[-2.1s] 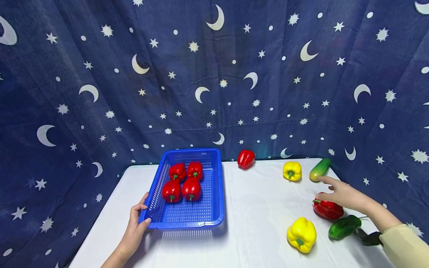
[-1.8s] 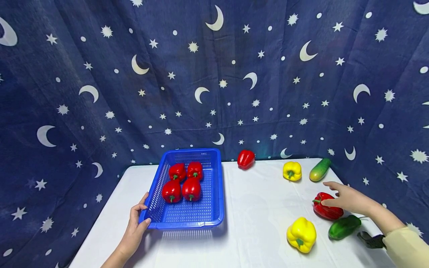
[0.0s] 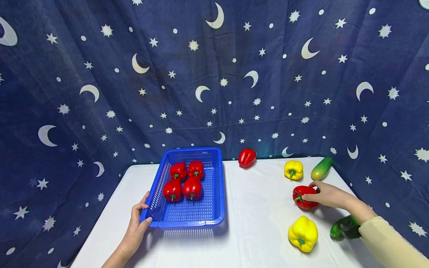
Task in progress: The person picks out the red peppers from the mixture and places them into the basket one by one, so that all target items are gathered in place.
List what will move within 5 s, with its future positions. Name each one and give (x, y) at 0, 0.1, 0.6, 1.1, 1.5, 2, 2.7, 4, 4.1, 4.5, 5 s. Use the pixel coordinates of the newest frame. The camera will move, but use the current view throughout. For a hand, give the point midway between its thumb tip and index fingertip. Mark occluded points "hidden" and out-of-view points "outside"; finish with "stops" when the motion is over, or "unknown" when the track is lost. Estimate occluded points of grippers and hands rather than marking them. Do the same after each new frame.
red bell pepper: (306, 197) (304, 196) (298, 194) (297, 194) (296, 193) (296, 194) (297, 193) (296, 194) (296, 193) (291, 184) (273, 175)
right hand: (310, 194) (309, 192) (300, 190) (298, 191) (298, 191) (297, 192) (298, 192) (297, 192) (297, 191) (293, 181) (275, 172)

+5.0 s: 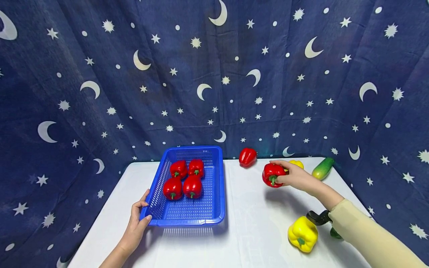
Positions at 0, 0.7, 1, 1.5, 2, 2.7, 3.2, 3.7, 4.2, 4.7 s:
red bell pepper: (274, 175) (242, 171) (231, 171) (211, 176) (195, 184) (184, 193) (180, 200) (176, 208) stops
right hand: (276, 172) (244, 168) (232, 168) (210, 173) (195, 182) (184, 191) (179, 199) (174, 207) stops

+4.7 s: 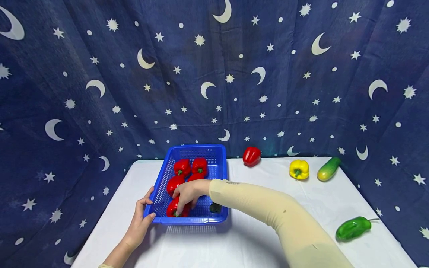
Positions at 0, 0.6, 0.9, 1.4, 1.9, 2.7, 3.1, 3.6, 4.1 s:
right hand: (175, 208) (175, 208) (174, 208) (172, 205) (177, 204) (189, 184) (199, 168) (217, 154) (239, 146)

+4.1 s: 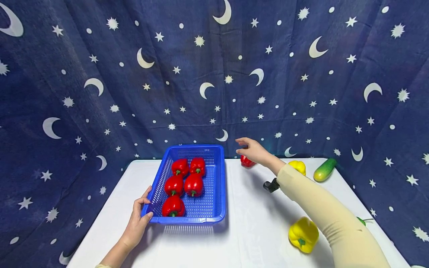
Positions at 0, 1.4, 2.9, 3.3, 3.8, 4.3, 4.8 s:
red bell pepper: (249, 159) (249, 156) (249, 160) (249, 171) stops
right hand: (237, 146) (253, 155) (251, 161) (251, 171) stops

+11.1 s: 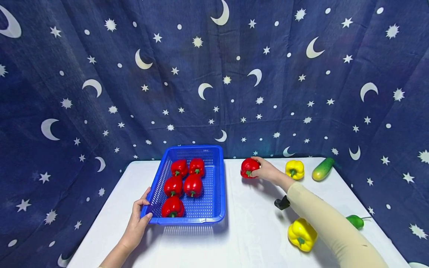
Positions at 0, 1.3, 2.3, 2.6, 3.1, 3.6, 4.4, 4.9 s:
red bell pepper: (250, 168) (235, 163) (214, 176) (211, 178) (204, 183) (197, 189) (194, 200) (194, 203)
right hand: (253, 167) (237, 161) (215, 174) (213, 177) (206, 181) (199, 188) (196, 198) (196, 202)

